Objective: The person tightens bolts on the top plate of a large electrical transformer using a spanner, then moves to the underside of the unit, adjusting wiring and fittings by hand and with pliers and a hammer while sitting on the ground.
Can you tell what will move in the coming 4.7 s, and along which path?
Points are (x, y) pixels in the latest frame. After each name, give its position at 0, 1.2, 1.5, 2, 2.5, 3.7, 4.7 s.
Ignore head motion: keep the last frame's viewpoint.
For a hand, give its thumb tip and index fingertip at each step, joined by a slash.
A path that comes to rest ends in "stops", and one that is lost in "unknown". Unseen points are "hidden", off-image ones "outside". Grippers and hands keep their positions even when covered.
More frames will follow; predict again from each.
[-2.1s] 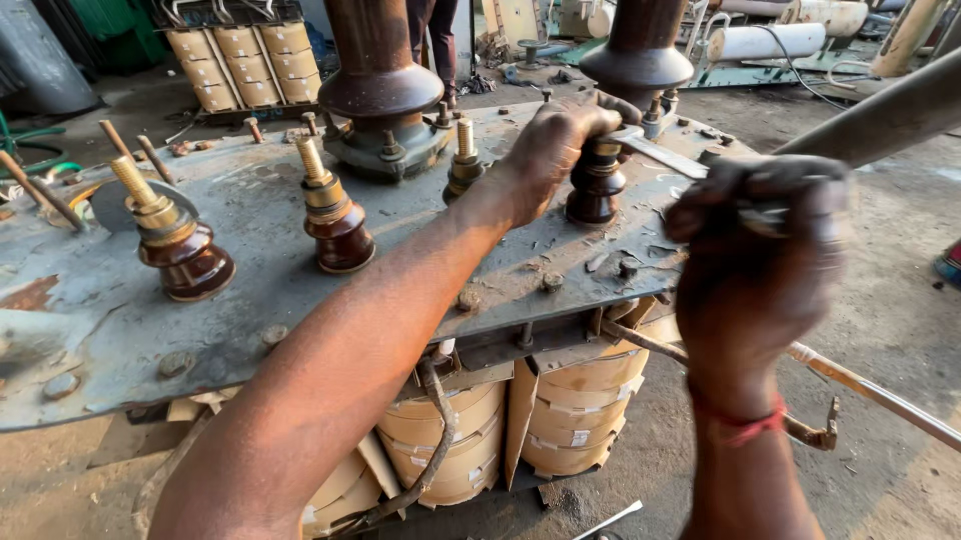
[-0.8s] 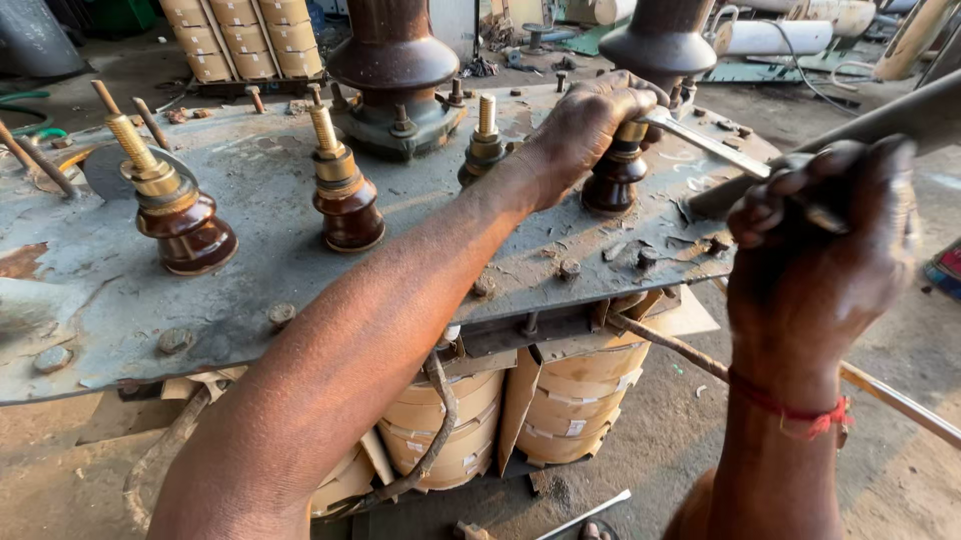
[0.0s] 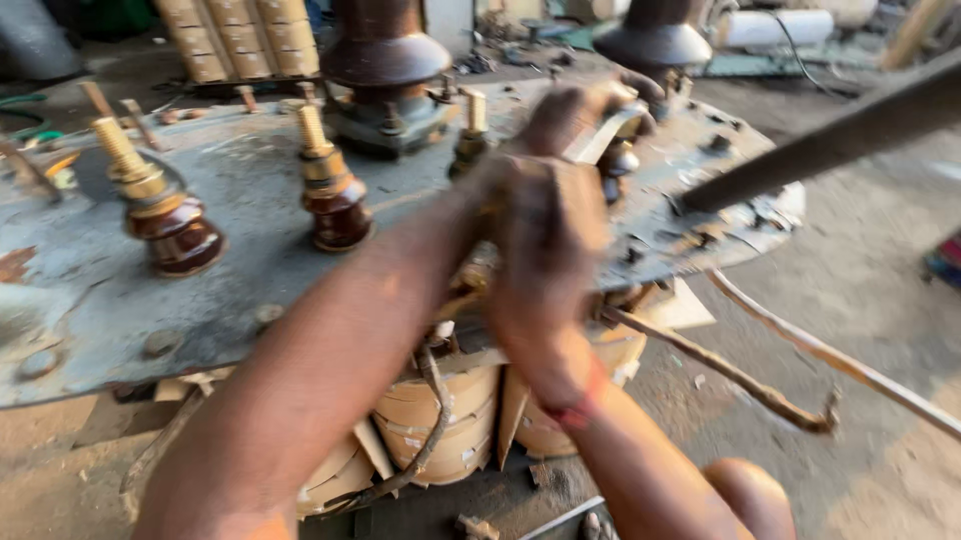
silver open-ended spanner: (592, 145) (593, 151) (722, 149) (726, 151) (705, 154) (727, 146) (734, 144)
right hand: (580, 187)/(564, 183) (574, 219)/(548, 234) (886, 153)/(827, 216) (890, 147)/(828, 205) (816, 194)/(762, 220) (866, 118)/(800, 180) (893, 142)/(834, 198)

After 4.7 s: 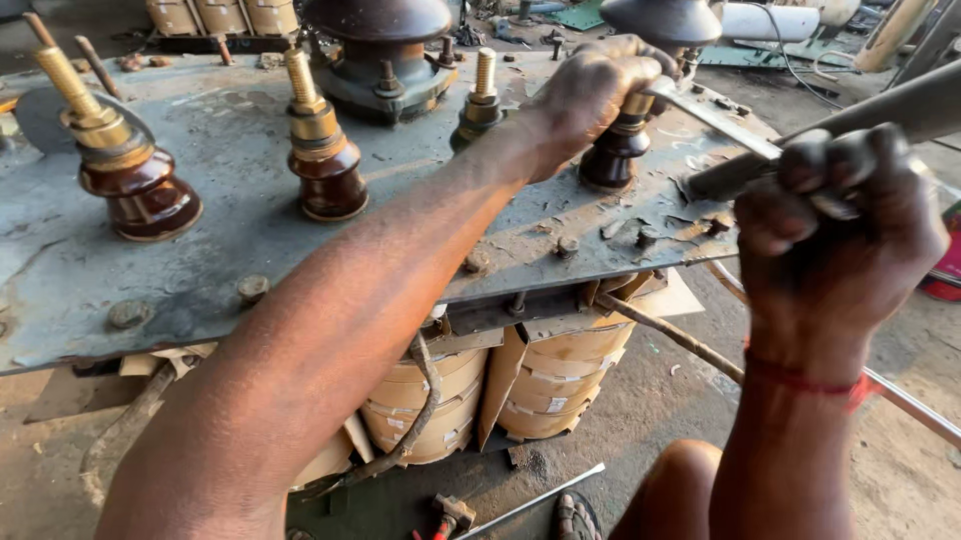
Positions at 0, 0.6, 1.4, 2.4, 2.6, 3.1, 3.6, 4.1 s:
silver open-ended spanner: (743, 137) (626, 199) (686, 202) (722, 142) (720, 149) (615, 98) (614, 115) (660, 137)
left hand: (647, 77)/(662, 84) (659, 73)/(670, 78) (637, 50)/(657, 80) (648, 70)/(659, 75) (651, 77)/(674, 75) (654, 82)/(682, 87) (641, 82)/(668, 89) (661, 73)/(660, 90)
right hand: (905, 145)/(840, 200) (750, 117)/(723, 140) (710, 261)/(703, 254) (776, 184)/(797, 184) (774, 191)/(775, 174) (521, 134)/(523, 152) (580, 158)/(575, 169) (752, 120)/(670, 166)

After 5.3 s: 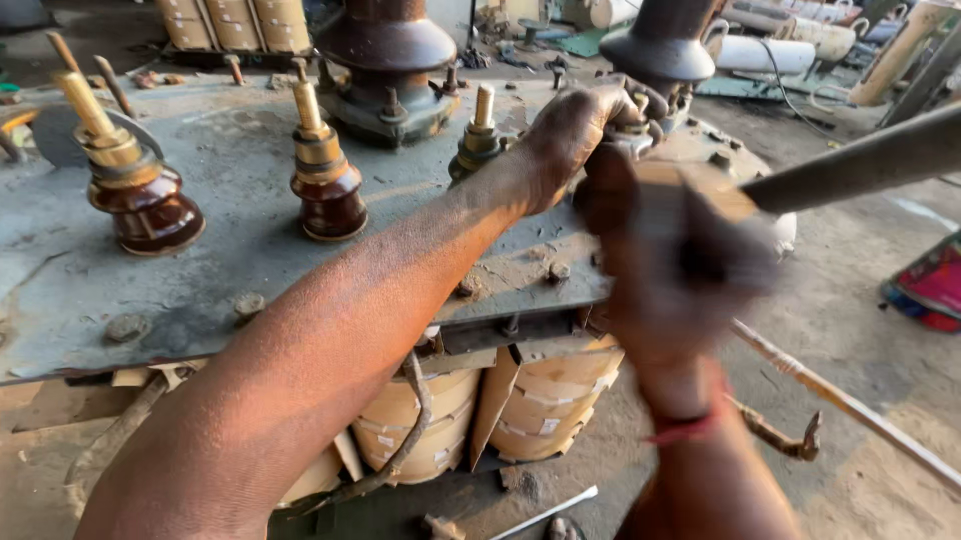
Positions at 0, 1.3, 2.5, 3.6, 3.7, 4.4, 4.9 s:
silver open-ended spanner: (631, 148) (712, 176) (728, 163) (685, 172) (718, 164) (632, 167) (718, 165)
left hand: (631, 124)/(645, 134) (646, 118)/(662, 122) (652, 112)/(672, 117) (649, 118)/(668, 117) (649, 116)/(660, 119) (636, 120)/(653, 126) (650, 114)/(667, 121)
right hand: (654, 224)/(646, 240) (850, 245)/(782, 277) (924, 223)/(851, 258) (831, 211)/(778, 259) (906, 209)/(826, 262) (634, 195)/(621, 261) (893, 211)/(841, 257)

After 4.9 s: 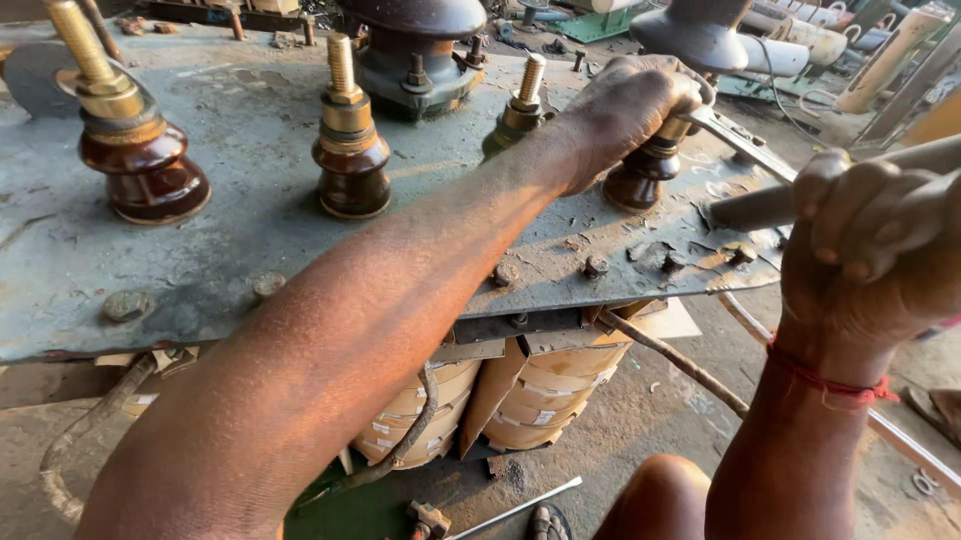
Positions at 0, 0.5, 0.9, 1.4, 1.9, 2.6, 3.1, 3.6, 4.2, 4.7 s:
silver open-ended spanner: (758, 156) (681, 122) (753, 157) (650, 138) (754, 164) (684, 150) (739, 160) (687, 153) (743, 164) (720, 151)
left hand: (688, 98)/(703, 107) (685, 105)/(699, 104) (705, 101)/(706, 108) (687, 101)/(693, 91) (706, 108)/(700, 92) (692, 116)/(694, 99) (698, 115)/(700, 97) (681, 112)/(690, 94) (706, 117)/(703, 107) (692, 103)/(699, 104)
right hand: (944, 214)/(882, 259) (542, 123)/(561, 170) (942, 209)/(859, 260) (530, 200)/(568, 242) (936, 257)/(859, 283) (689, 219)/(671, 278) (859, 146)/(777, 208) (662, 219)/(656, 267) (888, 195)/(807, 242) (845, 215)/(765, 251)

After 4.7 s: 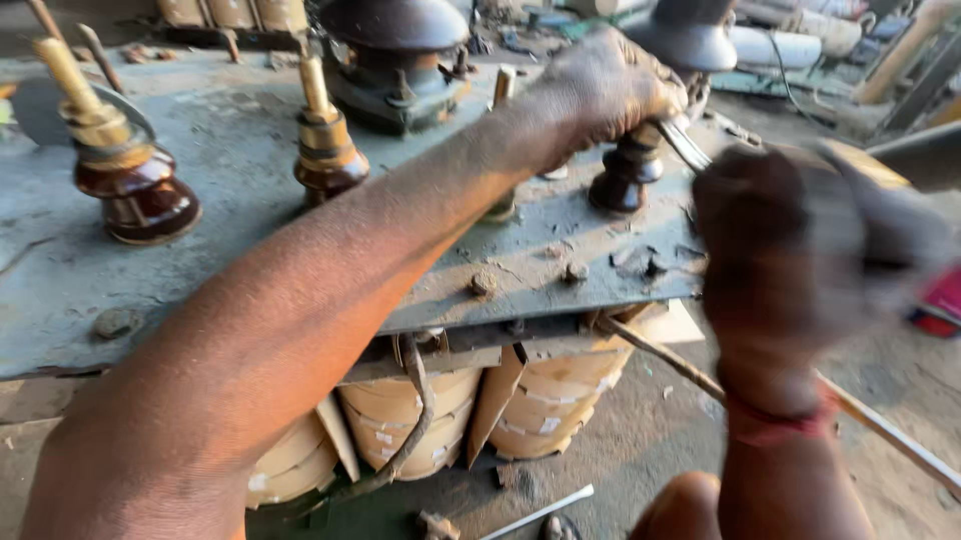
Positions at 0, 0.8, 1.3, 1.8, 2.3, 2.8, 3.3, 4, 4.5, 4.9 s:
silver open-ended spanner: (691, 154) (672, 170) (723, 172) (769, 174) (631, 145) (744, 165) (643, 158) (681, 165) (755, 177) (717, 167)
left hand: (680, 105)/(688, 105) (692, 118)/(697, 117) (695, 106)/(695, 118) (686, 105)/(689, 108) (670, 118)/(680, 130) (679, 105)/(682, 116) (659, 124)/(677, 113) (683, 116)/(689, 108) (682, 114)/(689, 107) (693, 116)/(689, 120)
right hand: (817, 216)/(744, 254) (697, 243)/(684, 279) (591, 163)/(602, 194) outside/(897, 301) (551, 185)/(565, 208) (960, 250)/(870, 279) (591, 216)/(604, 260) (650, 158)/(620, 184) outside/(900, 290) (836, 165)/(768, 210)

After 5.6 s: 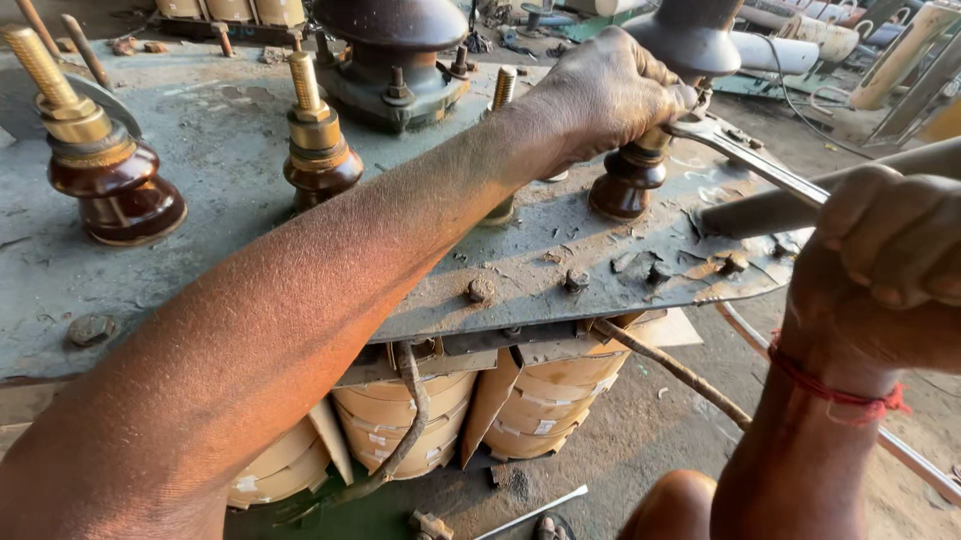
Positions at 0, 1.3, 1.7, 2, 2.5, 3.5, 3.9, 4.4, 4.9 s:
silver open-ended spanner: (769, 171) hidden (665, 149) (738, 168) (726, 168) (693, 166) (695, 146) (751, 169) (753, 155)
left hand: (680, 109)/(677, 109) (668, 124)/(670, 128) (677, 117)/(681, 109) (675, 119)/(681, 105) (678, 124)/(690, 116) (711, 93)/(700, 88) (686, 101)/(689, 106) (694, 108)/(700, 95) (665, 115)/(675, 108)
right hand: outside/(885, 294) (577, 152)/(583, 166) (623, 225)/(628, 268) (848, 252)/(815, 285) (558, 162)/(589, 217) (717, 169)/(701, 163) (721, 199)/(692, 224) (939, 267)/(892, 297) (946, 233)/(875, 259)

